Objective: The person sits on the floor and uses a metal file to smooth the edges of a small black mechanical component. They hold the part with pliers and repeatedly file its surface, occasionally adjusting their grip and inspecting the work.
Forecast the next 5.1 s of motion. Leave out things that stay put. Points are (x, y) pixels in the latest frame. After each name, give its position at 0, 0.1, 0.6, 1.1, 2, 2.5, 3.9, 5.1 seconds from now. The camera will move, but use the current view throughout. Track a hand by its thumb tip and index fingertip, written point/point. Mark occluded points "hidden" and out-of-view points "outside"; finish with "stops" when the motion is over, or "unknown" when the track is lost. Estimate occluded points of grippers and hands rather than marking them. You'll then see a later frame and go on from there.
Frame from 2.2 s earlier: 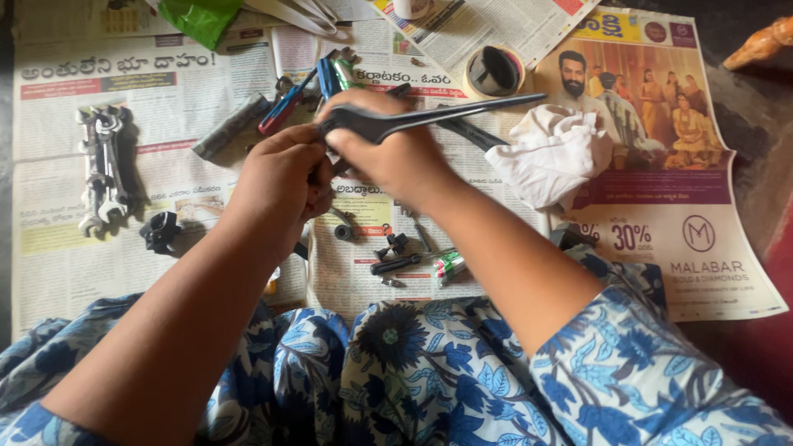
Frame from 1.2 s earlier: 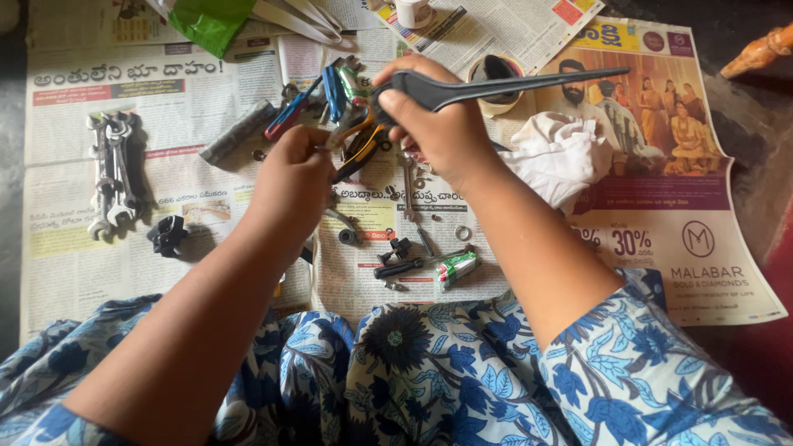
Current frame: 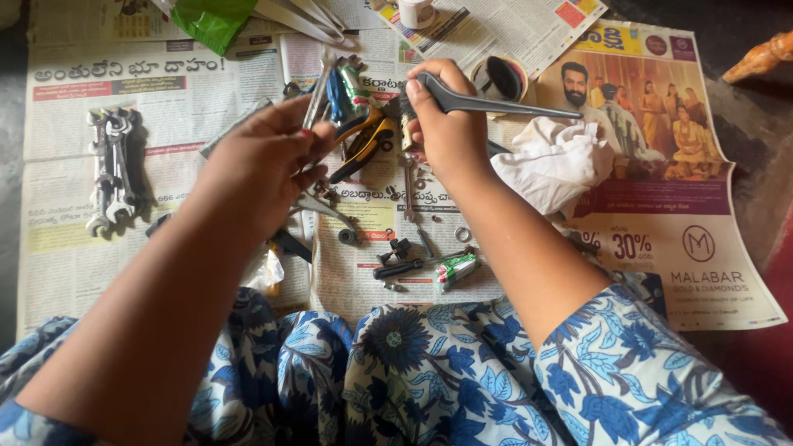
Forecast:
black long-tailed brush: (477, 104) (474, 102) (480, 93) (475, 84) (408, 105) (429, 142) (397, 185) (453, 163)
shiny silver spanner: (315, 105) (303, 99) (116, 130) (112, 155) (110, 160) (109, 160) (100, 138) hidden
left hand: (306, 135)/(311, 113) (296, 116)/(300, 103) (120, 128)/(117, 134) (133, 166)/(123, 172) (102, 175)/(91, 170) (94, 181)/(97, 174) (105, 157)/(98, 152) (87, 128)/(83, 131)
right hand: (410, 84)/(410, 82) (405, 87)/(405, 85) (416, 86)/(413, 84) (423, 68)/(414, 93) (411, 160)/(392, 165) (437, 187)/(430, 193) (421, 220)/(424, 210) (445, 200)/(445, 202)

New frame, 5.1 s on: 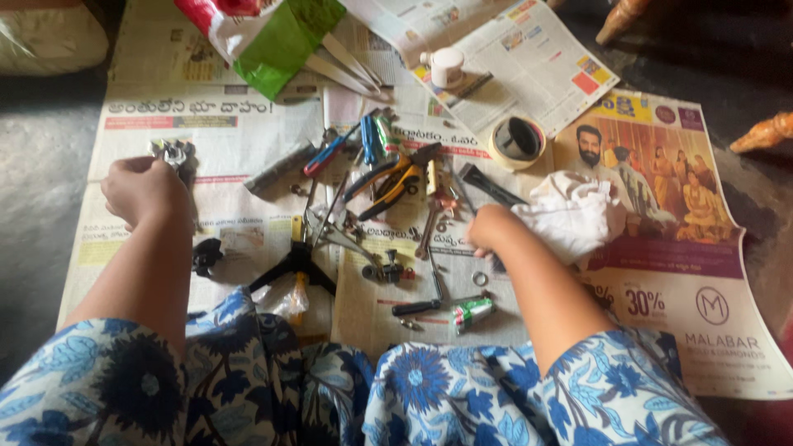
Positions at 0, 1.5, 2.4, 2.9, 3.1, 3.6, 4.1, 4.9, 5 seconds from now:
black long-tailed brush: (472, 211) (405, 225) (436, 171) (450, 155) (471, 153) (471, 153) (440, 186) (445, 193) (429, 206)
rusty brown spanner: (428, 230) (421, 245) (401, 208) (386, 192) (384, 193) (374, 203) (356, 215) (368, 213) (353, 215)
left hand: (160, 164)/(156, 166) (166, 152)/(165, 147) (289, 145)/(298, 130) (378, 205)/(395, 217) (377, 207)/(392, 215) (373, 216)/(387, 209) (362, 212)/(373, 209) (365, 222)/(378, 203) (355, 217)/(367, 204)
right hand: (463, 245)/(463, 247) (427, 254)/(421, 247) (399, 197)/(410, 188) (401, 162)/(408, 157) (444, 145)/(429, 155) (456, 130)/(426, 155) (389, 198)/(377, 171) (390, 194)/(389, 182) (371, 208)/(370, 198)

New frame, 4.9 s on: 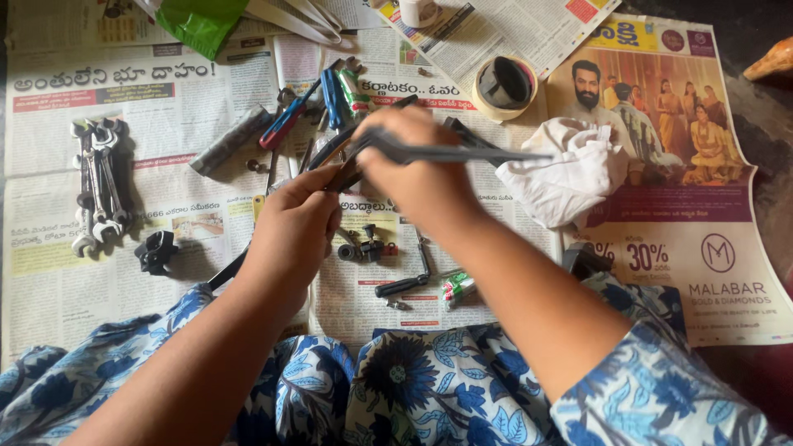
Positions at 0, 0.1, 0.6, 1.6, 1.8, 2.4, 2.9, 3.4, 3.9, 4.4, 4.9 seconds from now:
black long-tailed brush: (428, 154) (409, 173) (428, 153) (444, 133) (414, 164) (430, 138) (451, 121) (446, 133) (422, 147) (494, 102) (433, 130)
rusty brown spanner: (338, 181) (322, 185) (341, 182) (349, 170) (333, 181) (344, 179) (351, 169) (351, 172) (344, 178) (357, 151) (342, 150)
left hand: (333, 195)/(348, 169) (321, 189)/(335, 172) (338, 193)/(354, 174) (337, 194)/(352, 171) (333, 188)/(349, 172) (334, 196)/(350, 175) (336, 193)/(351, 175) (337, 195)/(355, 179) (333, 193)/(349, 178) (331, 178)/(363, 155) (332, 178)/(350, 144)
right hand: (359, 160)/(357, 144) (336, 180)/(334, 167) (357, 165)/(354, 156) (378, 138)/(379, 128) (350, 171)/(349, 159) (359, 157)/(363, 147) (376, 140)/(378, 133) (372, 142)/(376, 135) (361, 153)/(363, 146) (412, 112)/(414, 106) (367, 122)/(360, 105)

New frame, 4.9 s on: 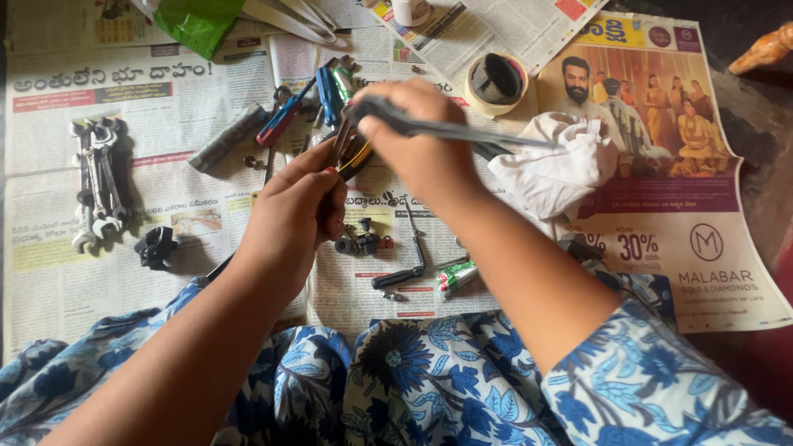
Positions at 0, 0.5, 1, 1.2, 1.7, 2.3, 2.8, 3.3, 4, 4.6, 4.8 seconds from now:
black long-tailed brush: (429, 128) (427, 135) (413, 152) (428, 138) (443, 132) (409, 151) (440, 108) (400, 122) (421, 113) (370, 153) (356, 168)
rusty brown spanner: (339, 149) (346, 161) (340, 174) (346, 178) (355, 180) (327, 178) (334, 164) (314, 175) (332, 151) (320, 159) (322, 161)
left hand: (330, 176)/(348, 142) (335, 184)/(349, 155) (339, 188)/(360, 168) (338, 197)/(358, 174) (345, 205)/(362, 181) (328, 188)/(337, 186) (323, 191)/(337, 165) (319, 182)/(330, 180) (320, 178)/(332, 160) (317, 173)/(318, 175) (321, 174)/(322, 173)
right hand: (364, 120)/(357, 104) (367, 134)/(364, 120) (349, 158)/(348, 139) (361, 154)/(360, 133) (377, 141)/(378, 122) (336, 170)/(338, 149) (399, 92)/(391, 108) (367, 142)/(348, 109) (380, 121)/(367, 95) (343, 154)/(326, 130) (343, 161)/(322, 137)

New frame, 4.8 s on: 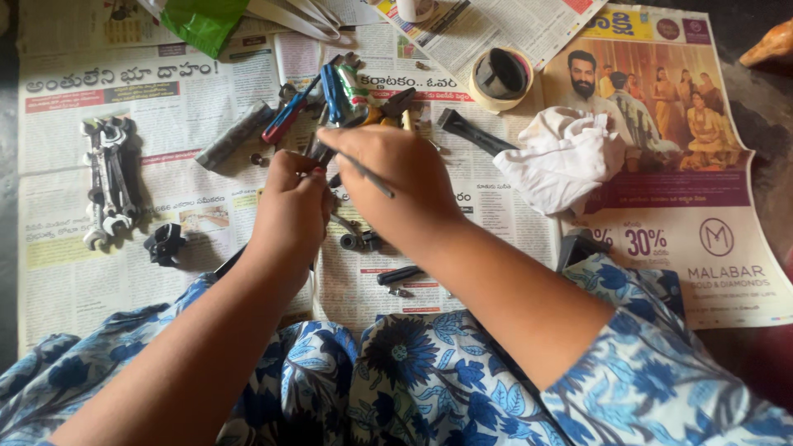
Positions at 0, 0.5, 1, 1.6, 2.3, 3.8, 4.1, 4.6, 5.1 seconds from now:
black long-tailed brush: (354, 164) (348, 169) (347, 176) (390, 112) (381, 113) (340, 152) (333, 164) (456, 74) (424, 101)
rusty brown spanner: (321, 157) (313, 167) (312, 164) (313, 157) (309, 162) (310, 158) (304, 163) (336, 134) (315, 137)
left hand: (320, 170)/(321, 170) (319, 174)/(318, 165) (311, 164)/(309, 163) (309, 159)/(307, 158) (306, 162)/(303, 161) (312, 165)/(312, 164) (305, 167)/(305, 162) (317, 155)/(320, 157) (306, 152)/(309, 149)
right hand: (341, 157)/(320, 132) (331, 166)/(313, 145) (328, 162)/(311, 137) (350, 131)/(341, 108) (342, 137)/(331, 120) (327, 146)/(314, 129) (320, 157)/(304, 142) (412, 85)/(407, 66) (376, 107)/(376, 103)

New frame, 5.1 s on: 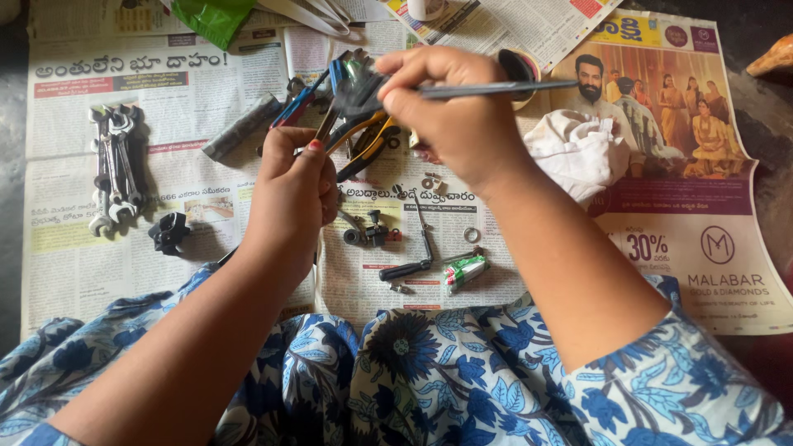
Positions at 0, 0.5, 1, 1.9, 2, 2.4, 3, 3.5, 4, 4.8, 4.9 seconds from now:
black long-tailed brush: (436, 92) (416, 114) (417, 114) (417, 111) (405, 126) (412, 110) (414, 115) (430, 99) (372, 147) (397, 124) (413, 114)
rusty brown spanner: (326, 128) (323, 139) (323, 144) (331, 132) (321, 143) (324, 138) (320, 151) (336, 133) (326, 139) (332, 127) (342, 123)
left hand: (316, 143)/(320, 141) (320, 147)/(317, 147) (321, 152)/(320, 153) (322, 152)/(320, 149) (322, 152)/(320, 150) (319, 153)/(318, 149) (327, 157)/(325, 153) (331, 155)/(327, 151) (325, 150)/(321, 145) (327, 144)/(322, 141) (331, 144)/(329, 138)
right hand: (389, 98)/(388, 93) (374, 131)/(372, 131) (374, 132)/(372, 128) (378, 127)/(370, 133) (375, 142)/(363, 148) (384, 128)/(373, 134) (380, 134)/(371, 140) (391, 106)/(374, 114) (357, 137)/(334, 131) (379, 114)/(355, 98) (396, 105)/(374, 89)

